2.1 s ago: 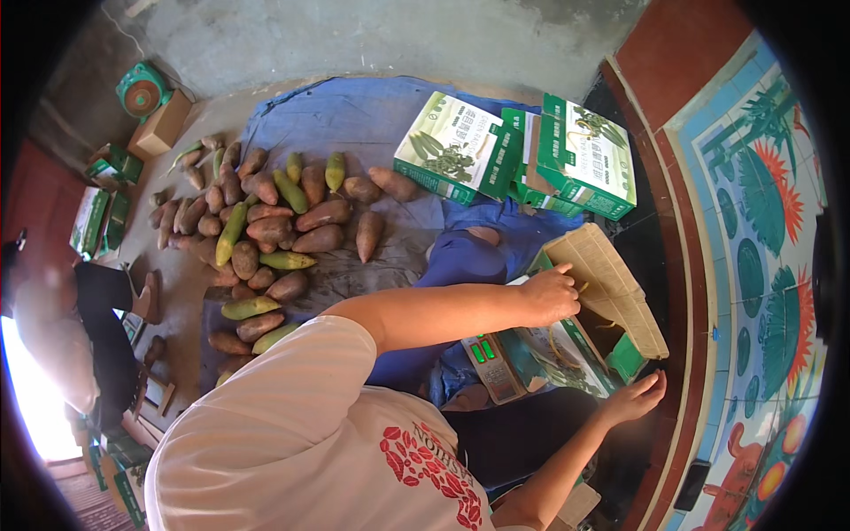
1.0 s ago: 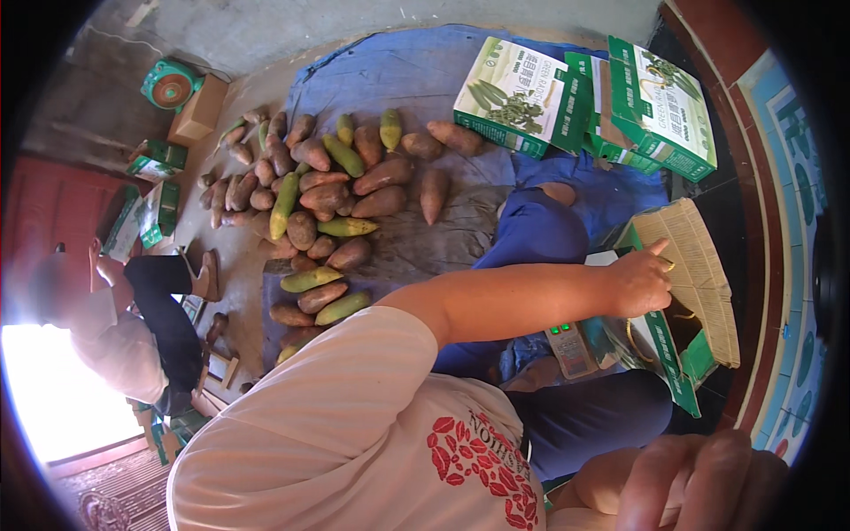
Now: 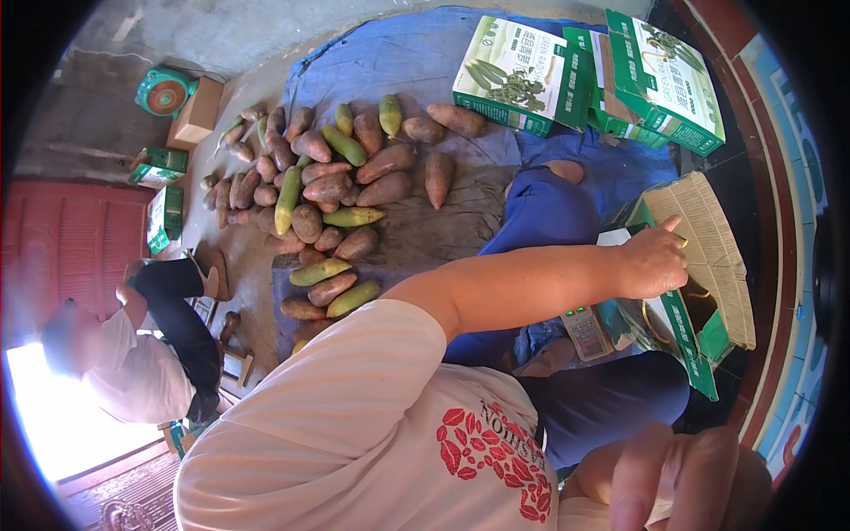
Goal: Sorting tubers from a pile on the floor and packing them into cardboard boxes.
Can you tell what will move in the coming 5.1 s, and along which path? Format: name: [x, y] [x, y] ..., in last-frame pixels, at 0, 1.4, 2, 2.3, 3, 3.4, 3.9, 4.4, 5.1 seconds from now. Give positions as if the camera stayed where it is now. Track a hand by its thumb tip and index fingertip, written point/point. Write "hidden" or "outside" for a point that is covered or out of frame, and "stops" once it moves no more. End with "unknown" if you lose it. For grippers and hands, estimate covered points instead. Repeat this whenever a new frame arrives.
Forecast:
open green cardboard box with yellow handles: [677, 281] [674, 281] [680, 284] [689, 287] stops
left hand: [663, 279]/[660, 284] [665, 280]/[659, 283] [665, 280]/[661, 282] [664, 279]/[663, 277] [650, 257]/[662, 255] stops

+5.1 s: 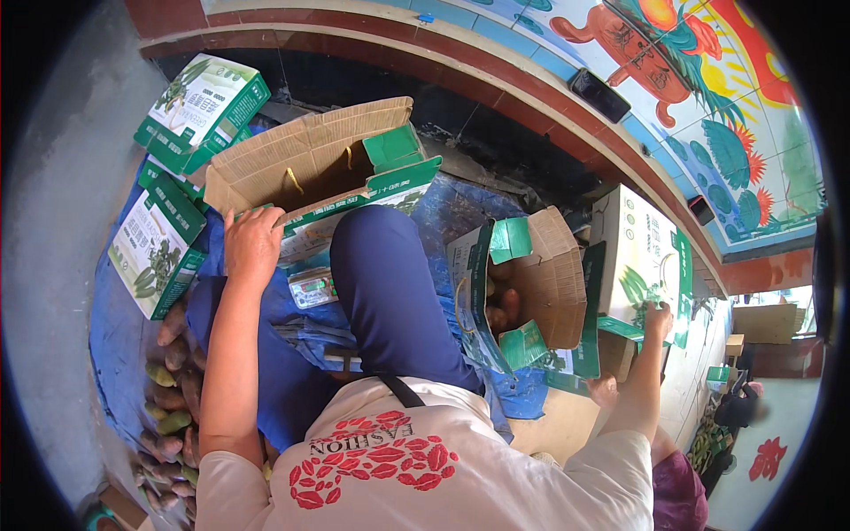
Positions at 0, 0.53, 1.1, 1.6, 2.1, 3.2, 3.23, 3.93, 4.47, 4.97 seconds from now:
open green cardboard box with yellow handles: [325, 179] [321, 180] [324, 177] [312, 173] [319, 170] [335, 177] [336, 174] [282, 225] stops
white and green radish gift box: [640, 265] [620, 284] [594, 314] [572, 306] [570, 297] [619, 296] [633, 289] [129, 121] [123, 185] [136, 217]
left hand: [279, 228]/[279, 214] [269, 230]/[270, 212] [264, 227]/[266, 212] [238, 228]/[237, 215] [240, 226]/[237, 216] [283, 222]/[278, 209] [279, 226]/[273, 213] [216, 218]/[157, 204] [146, 253]/[101, 269] [148, 239]/[100, 253]
right hand: [648, 302]/[662, 300] [630, 314]/[651, 316] [595, 331]/[605, 331] [556, 353]/[550, 359] [572, 345]/[576, 350] [668, 313]/[669, 310] [672, 308]/[673, 305] outside [134, 99]/[135, 114] [161, 184]/[162, 177]

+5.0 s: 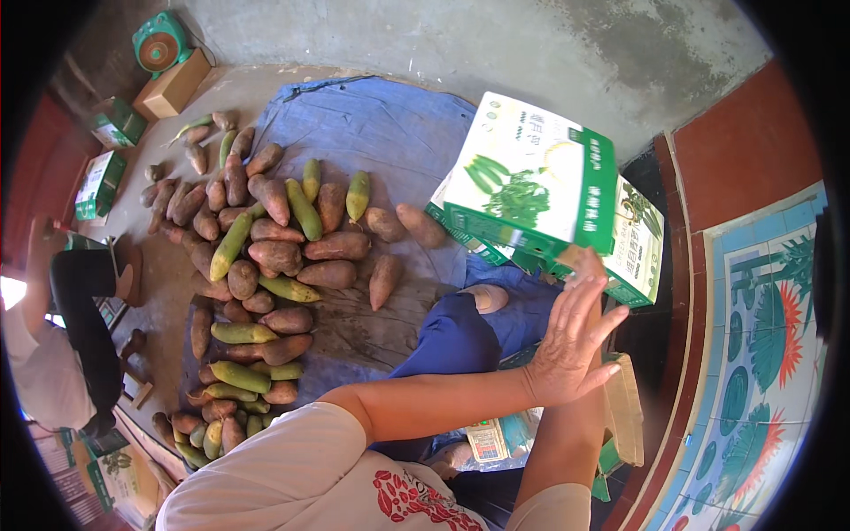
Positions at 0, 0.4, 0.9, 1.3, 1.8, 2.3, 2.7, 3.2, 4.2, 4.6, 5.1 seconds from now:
open green cardboard box with yellow handles: [614, 412] [614, 412] [592, 422] [584, 434] [590, 440] [593, 480] [595, 454] [581, 438] [610, 466] [606, 462] [603, 457]
white and green radish gift box: [534, 183] [518, 190] stops
left hand: [612, 364]/[621, 308] [613, 355]/[615, 301] [576, 409]/[579, 385] [562, 398]/[567, 389] [541, 386]/[551, 378] [544, 390]/[550, 386] [545, 383]/[551, 376] [566, 373]/[569, 374] [567, 370]/[572, 363] stops
right hand: [589, 254]/[591, 247] [588, 326]/[588, 314] [628, 431]/[644, 422] [617, 436]/[628, 434] [599, 438]/[605, 438] [592, 464]/[594, 463] [610, 441]/[617, 438] [566, 448]/[579, 434] [565, 479]/[593, 472] outside outside

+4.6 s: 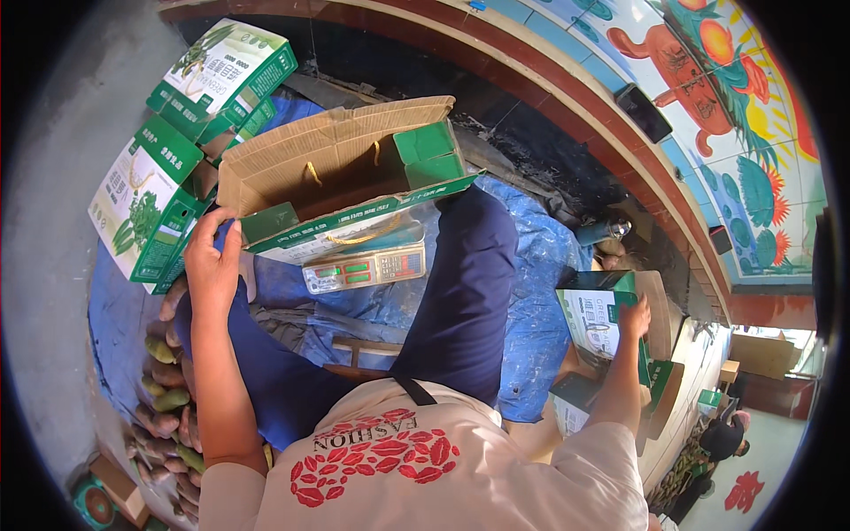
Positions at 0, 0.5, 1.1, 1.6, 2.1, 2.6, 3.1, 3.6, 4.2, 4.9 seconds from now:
open green cardboard box with yellow handles: [348, 179] [338, 182] [346, 183] [339, 181] [336, 180] [332, 189] [312, 202] [312, 211] [319, 205] [315, 200]
open green and white cardboard box: [611, 319] [601, 318] [564, 199] [559, 192] [561, 178] [538, 194] stops
left hand: [231, 225]/[228, 216] [230, 223]/[228, 215] [224, 228]/[222, 222] [230, 229]/[226, 221] [231, 231]/[226, 221] [235, 227]/[231, 218] [235, 219]/[231, 213] [241, 213]/[242, 212] [245, 207]/[243, 204] [252, 203]/[246, 200]
right hand: [620, 303]/[641, 290] [627, 302]/[630, 303] [573, 211]/[571, 208] [566, 230]/[565, 221] [575, 215]/[570, 212] [462, 181]/[447, 165] outside outside outside [360, 222]/[340, 195]

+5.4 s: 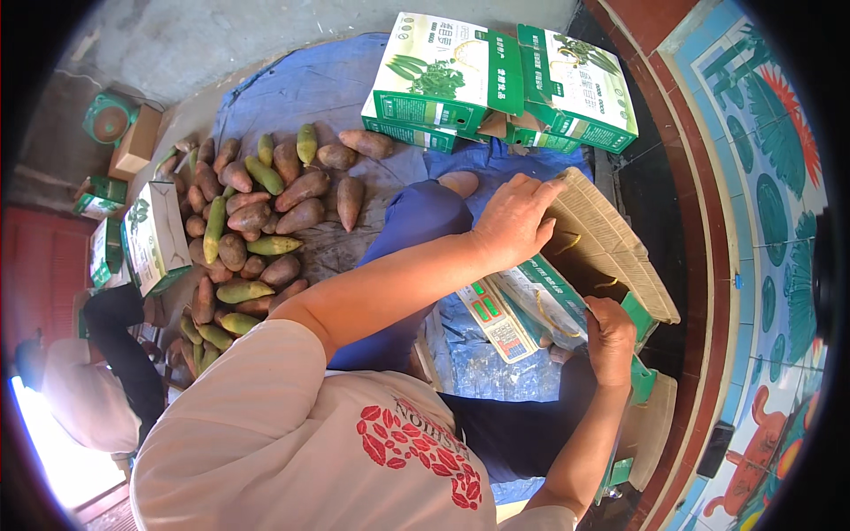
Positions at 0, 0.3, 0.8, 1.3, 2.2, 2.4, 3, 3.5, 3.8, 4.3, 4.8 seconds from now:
reddish sweet potato: hidden hidden hidden [296, 294] [296, 294] [296, 294] [296, 294] [296, 294] [296, 294] [300, 292] [310, 305]
left hand: [549, 221]/[560, 189] [548, 209]/[565, 167] [340, 197]/[336, 167] [292, 316]/[282, 299] [296, 319]/[284, 303] [296, 328]/[286, 316] [278, 326]/[268, 319] [293, 334]/[287, 327] [293, 325]/[285, 306] [313, 299]/[315, 282] [329, 319]/[329, 306]
right hand: [592, 313]/[590, 302] [593, 317]/[590, 306] [582, 328]/[587, 311] [587, 324]/[589, 313] [592, 327]/[594, 315] stops

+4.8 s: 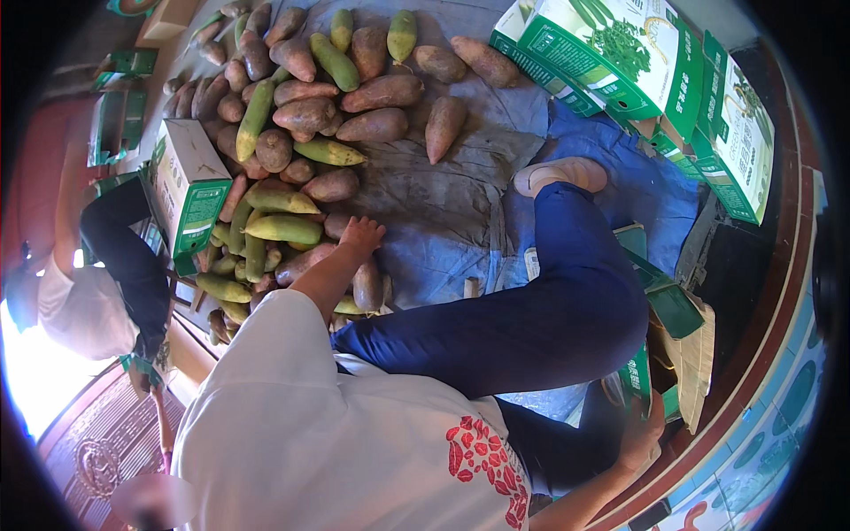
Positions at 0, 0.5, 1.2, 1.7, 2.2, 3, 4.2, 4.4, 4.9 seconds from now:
open green cardboard box with yellow handles: [667, 345] [664, 343] [658, 345] [649, 348] [657, 339] [655, 365] [663, 348] [660, 347] [657, 340]
reddish sweet potato: [361, 231] [362, 220] [385, 192] [391, 195] [403, 186] hidden [422, 192] stops
left hand: [377, 246]/[380, 231] [368, 235]/[372, 219] [391, 200]/[387, 184] [392, 203]/[390, 191] [400, 194]/[383, 176] [669, 298]/[682, 220] [696, 323]/[709, 310] [605, 186]/[614, 172] [373, 193]/[370, 185]

